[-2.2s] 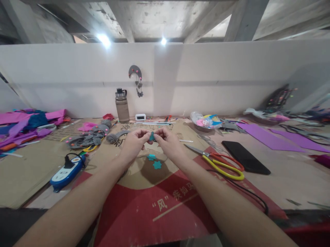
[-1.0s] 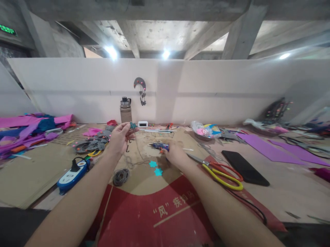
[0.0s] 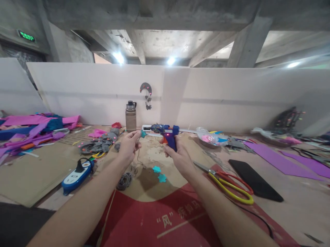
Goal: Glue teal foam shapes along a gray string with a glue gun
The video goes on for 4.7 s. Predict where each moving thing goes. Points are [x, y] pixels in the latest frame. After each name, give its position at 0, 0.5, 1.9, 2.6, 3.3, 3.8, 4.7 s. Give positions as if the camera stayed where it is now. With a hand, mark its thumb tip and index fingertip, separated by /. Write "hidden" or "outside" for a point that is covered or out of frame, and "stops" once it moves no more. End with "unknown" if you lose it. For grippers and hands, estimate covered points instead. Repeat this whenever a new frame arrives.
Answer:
teal foam flower shape: [143, 134] [145, 137] [145, 136] [152, 138] [158, 143] [158, 146] [162, 147]
blue hot glue gun: [168, 132] [164, 138] [159, 142] [170, 150] hidden hidden hidden
left hand: [142, 131]/[141, 132] [144, 133]/[144, 135] [144, 134]/[144, 135] [149, 137]/[150, 137] [156, 140]/[156, 141] [158, 142]/[158, 144] [159, 142]/[163, 144]
right hand: [166, 145]/[165, 138] [162, 147]/[161, 143] [160, 151]/[159, 144] [171, 151]/[175, 153] [161, 144]/[163, 145] [161, 144]/[163, 147] [164, 145]/[165, 146]

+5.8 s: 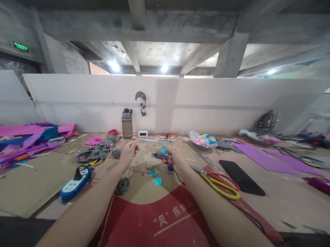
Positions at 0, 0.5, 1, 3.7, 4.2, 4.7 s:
left hand: [137, 142]/[137, 147] [135, 145]/[136, 147] [135, 147]/[135, 147] [136, 143]/[135, 149] [140, 144]/[142, 147] [140, 149]/[143, 148]

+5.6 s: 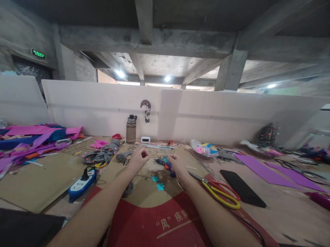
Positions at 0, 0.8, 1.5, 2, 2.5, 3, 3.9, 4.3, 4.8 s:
teal foam flower shape: [166, 160] [165, 160] [165, 160] [165, 160] [165, 160] [164, 160] [158, 162] [157, 162] [158, 158]
left hand: [147, 157]/[147, 156] [147, 159]/[147, 160] [146, 159]/[146, 160] [147, 157]/[146, 158] [146, 155]/[145, 157] [147, 157]/[150, 154] [159, 160]/[158, 161] [157, 159]/[157, 160] [157, 156]/[156, 156]
right hand: [167, 158]/[168, 159] [167, 158]/[168, 159] [167, 158]/[168, 159] [167, 158]/[168, 159] [167, 158]/[168, 159] [167, 158]/[168, 159] [161, 161]/[162, 162] [159, 160]/[160, 160] [161, 157]/[161, 159]

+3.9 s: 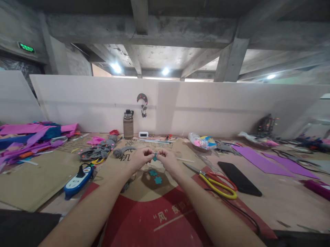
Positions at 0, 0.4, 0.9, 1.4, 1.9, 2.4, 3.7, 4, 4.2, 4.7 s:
teal foam flower shape: [155, 157] [153, 156] [154, 153] [154, 157] [154, 154] [153, 149] [111, 129] [108, 128] [108, 129] [135, 136]
left hand: [155, 155]/[155, 156] [153, 154]/[153, 154] [153, 151]/[153, 151] [155, 153]/[155, 156] [154, 153]/[153, 154] [152, 150]/[150, 146] [112, 131]/[111, 130] [109, 131]/[108, 129] [109, 132]/[108, 130] [136, 139]/[135, 137]
right hand: [157, 156]/[158, 157] [155, 154]/[156, 155] [157, 152]/[157, 154] [157, 155]/[156, 157] [157, 155]/[155, 151] [156, 154]/[154, 156] [163, 147]/[162, 150] [181, 138]/[180, 141] [186, 136]/[187, 139] [142, 178]/[143, 179]

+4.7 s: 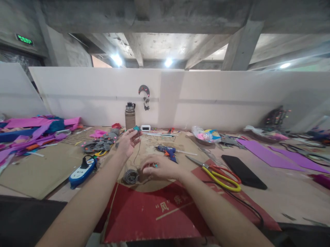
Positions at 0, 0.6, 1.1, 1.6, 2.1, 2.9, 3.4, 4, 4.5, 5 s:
teal foam flower shape: [137, 128] [139, 130] [137, 131] [140, 132] [140, 133] [141, 133] [141, 133] [141, 133] [142, 133] [144, 136]
blue hot glue gun: [168, 150] [166, 150] [168, 135] [167, 133] [165, 134] [162, 135] [162, 135] [161, 137] [157, 140] [168, 147]
left hand: [137, 131]/[136, 129] [141, 133]/[138, 132] [140, 133]/[137, 134] [142, 135]/[139, 135] [143, 135]/[139, 136] [145, 135]/[141, 136] [145, 135]/[141, 136] [145, 135]/[140, 136] [145, 136]/[141, 134] [148, 139]/[143, 137]
right hand: [144, 170]/[145, 171] [167, 156]/[171, 158] [168, 146]/[167, 144] [163, 141]/[162, 139] unknown

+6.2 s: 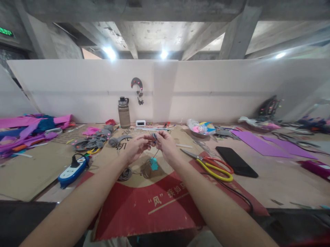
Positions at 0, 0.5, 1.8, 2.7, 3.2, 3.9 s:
teal foam flower shape: [154, 137] [148, 146] [148, 143] [146, 136] [146, 135] [150, 139]
left hand: [150, 141]/[153, 138] [148, 136]/[149, 141] [149, 139]/[150, 140] [148, 135]/[147, 133] [149, 137]/[144, 136] [153, 143]/[150, 139]
right hand: [155, 133]/[157, 136] [149, 139]/[151, 140] [152, 140]/[151, 142] [150, 139]/[153, 139] [155, 136]/[156, 140] [156, 135]/[156, 141]

